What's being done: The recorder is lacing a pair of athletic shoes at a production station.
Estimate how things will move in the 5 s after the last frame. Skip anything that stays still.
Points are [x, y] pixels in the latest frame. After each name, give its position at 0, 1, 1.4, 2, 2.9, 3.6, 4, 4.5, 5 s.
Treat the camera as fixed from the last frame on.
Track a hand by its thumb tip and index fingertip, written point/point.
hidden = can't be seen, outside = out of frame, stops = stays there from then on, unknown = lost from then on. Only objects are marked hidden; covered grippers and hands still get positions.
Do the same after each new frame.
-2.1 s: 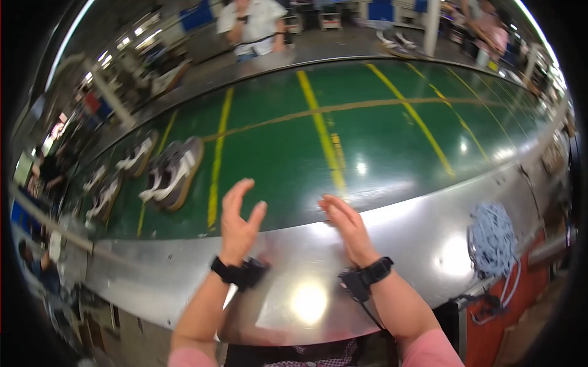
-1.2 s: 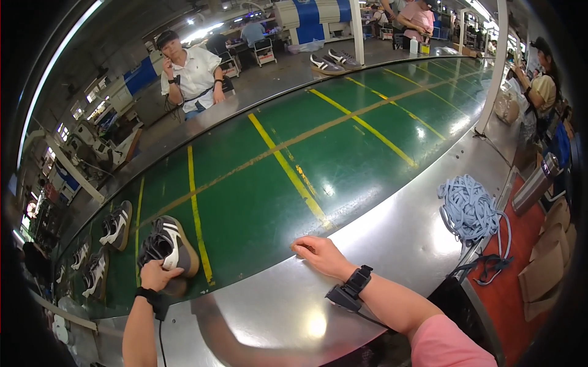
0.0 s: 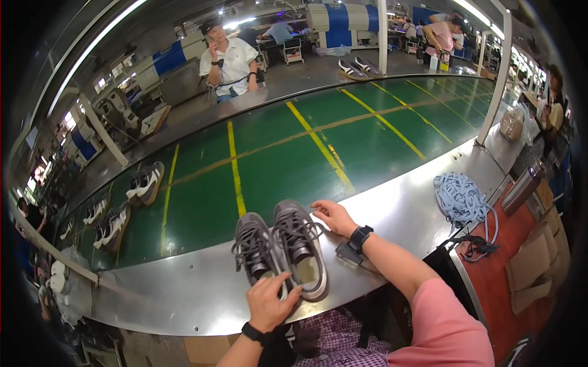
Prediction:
grey sneaker with white stripes (left shoe): [256, 255] [260, 258] [258, 261] [255, 305] [248, 301] [248, 301] [248, 301] [262, 337] outside
grey sneaker with white stripes (right shoe): [300, 250] [298, 248] [294, 254] [288, 252] stops
left hand: [300, 288]/[288, 277] [264, 271]/[245, 250] [255, 270]/[239, 247] [254, 326]/[232, 296] [227, 366]/[223, 356] outside [212, 329]/[210, 317] [258, 357]/[237, 328] outside
right hand: [314, 215]/[313, 207] [329, 275]/[326, 252] [321, 277]/[319, 256] [339, 343]/[339, 331] outside/[398, 364] outside [329, 351]/[327, 339] [271, 362]/[275, 322] outside/[290, 366]

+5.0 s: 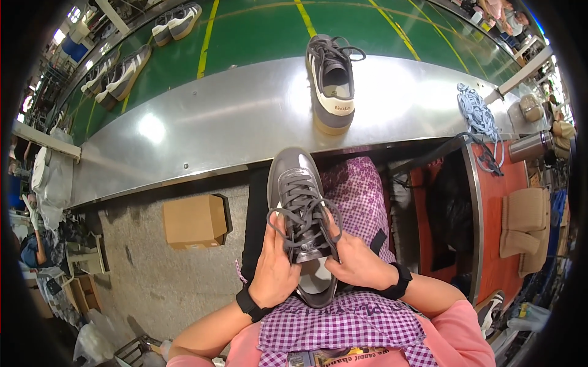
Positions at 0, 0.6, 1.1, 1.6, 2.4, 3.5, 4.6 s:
grey sneaker with white stripes (left shoe): [302, 220] [304, 232] [302, 228] stops
left hand: [292, 262]/[278, 213] [293, 273]/[279, 225] [310, 259]/[249, 197] [273, 225]/[272, 214] [292, 237]/[279, 231] [302, 278]/[296, 271] [269, 307]/[264, 300]
right hand: [330, 258]/[328, 203] [333, 267]/[327, 220] [343, 232]/[338, 201] [333, 219]/[333, 213] [325, 225]/[333, 226] [327, 267]/[334, 254] [378, 272]/[370, 267]

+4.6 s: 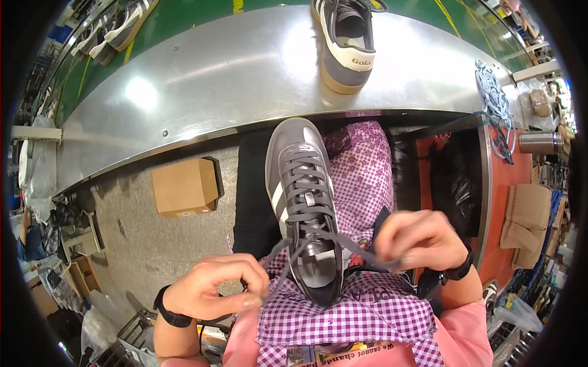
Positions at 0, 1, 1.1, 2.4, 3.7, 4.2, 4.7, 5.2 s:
grey sneaker with white stripes (left shoe): [305, 207] [306, 200] [306, 200] [303, 210] [303, 193] [307, 207] [282, 191] [183, 69]
left hand: [265, 310]/[259, 301] [320, 250]/[318, 236] [321, 248]/[318, 236] [266, 242]/[265, 224] [286, 227]/[286, 216] [261, 253]/[258, 254] [292, 259]/[247, 189] [168, 88]/[153, 66]
right hand: [396, 272]/[387, 263] [370, 251]/[356, 242] [370, 246]/[358, 236] [408, 277]/[395, 265] [326, 235]/[338, 224] [322, 249]/[329, 196] [319, 258]/[325, 174] [356, 41]/[367, 35]

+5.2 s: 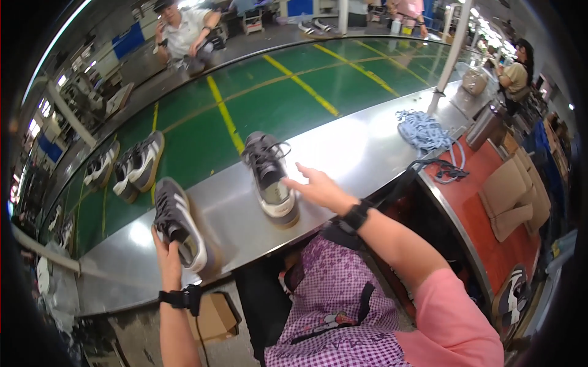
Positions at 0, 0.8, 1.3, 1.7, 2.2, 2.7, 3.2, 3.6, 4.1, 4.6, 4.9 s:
grey sneaker with white stripes (right shoe): [271, 179] [271, 289] [273, 307] [274, 307] [293, 317] [289, 320] [291, 319] [287, 318] [289, 319] [281, 321] [287, 319]
left hand: [173, 245]/[157, 227] [274, 326]/[266, 298] [279, 348]/[271, 320] [286, 345]/[270, 320] [280, 326]/[268, 304] [267, 327]/[261, 323] [269, 326]/[268, 327] [292, 353]/[283, 354] [265, 343]/[258, 337] outside outside
right hand: [284, 181]/[294, 166] [296, 318]/[286, 282] [303, 341]/[290, 312] [305, 340]/[290, 308] [297, 325]/[288, 305] [299, 312]/[306, 310] [292, 309]/[304, 313] [305, 335]/[314, 324] [306, 308]/[308, 308] [339, 340]/[335, 339] [333, 357]/[332, 346]

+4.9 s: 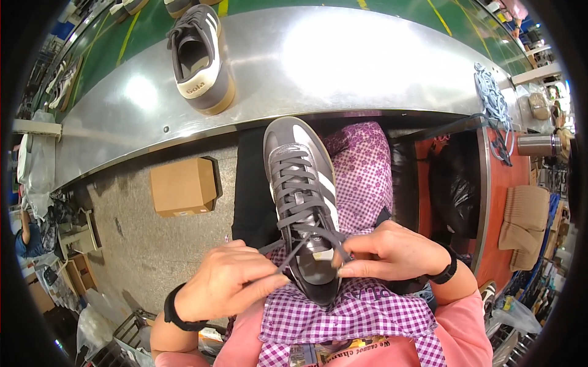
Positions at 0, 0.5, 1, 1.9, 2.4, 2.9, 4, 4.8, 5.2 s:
grey sneaker with white stripes (left shoe): [201, 60] [201, 60] [201, 60] [201, 60] [201, 60] [201, 60] [201, 60] [184, 61] [287, 34]
grey sneaker with white stripes (right shoe): [302, 206] [304, 207] [307, 206] [314, 204] [320, 209] [324, 211] [296, 213] [372, 54] [363, 44]
left hand: [282, 284]/[268, 283] [275, 259]/[272, 241] [127, 327]/[85, 298] [271, 248]/[269, 227] [349, 313]/[360, 299] [306, 272]/[317, 248] [303, 268]/[254, 190] [200, 92]/[187, 51] [303, 102]/[328, 48]
right hand: [347, 279]/[346, 262] [372, 215]/[365, 234] [342, 253]/[337, 206] [331, 276]/[318, 270] [352, 217]/[351, 212] [329, 306]/[327, 287] [309, 259]/[320, 187] [386, 69]/[390, 45] [394, 56]/[393, 50]

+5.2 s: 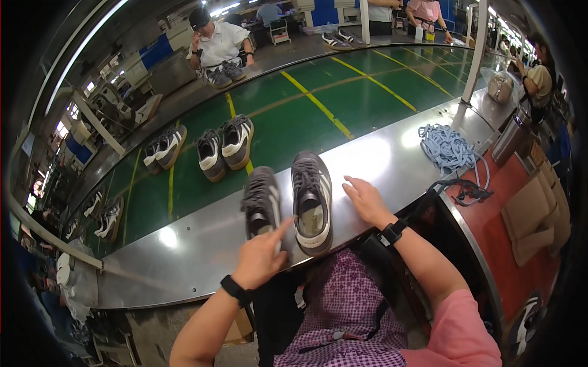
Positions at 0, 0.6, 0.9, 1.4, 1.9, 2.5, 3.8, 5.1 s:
grey sneaker with white stripes (left shoe): [264, 211] [279, 124] [289, 128] stops
grey sneaker with white stripes (right shoe): [311, 202] [308, 122] [314, 120] stops
grey sneaker with white stripes (left shoe): [210, 154] [210, 154] [210, 154] [221, 159] [245, 224] [257, 270] [269, 344] [262, 347]
grey sneaker with white stripes (right shoe): [237, 141] [237, 141] [237, 141] [246, 148] [281, 205] [275, 213] stops
left hand: [286, 257]/[288, 218] [305, 148]/[293, 126] [258, 152]/[244, 128] [246, 162]/[235, 155] [257, 239]/[248, 217] [245, 295]/[224, 266] outside/[247, 345] [247, 348]/[242, 345]
right hand: [345, 188]/[346, 180] [357, 197]/[359, 183] [363, 198]/[364, 184] [358, 197]/[359, 184] [356, 193]/[357, 181] [341, 245]/[340, 235] outside/[280, 331] [261, 342]/[272, 336]

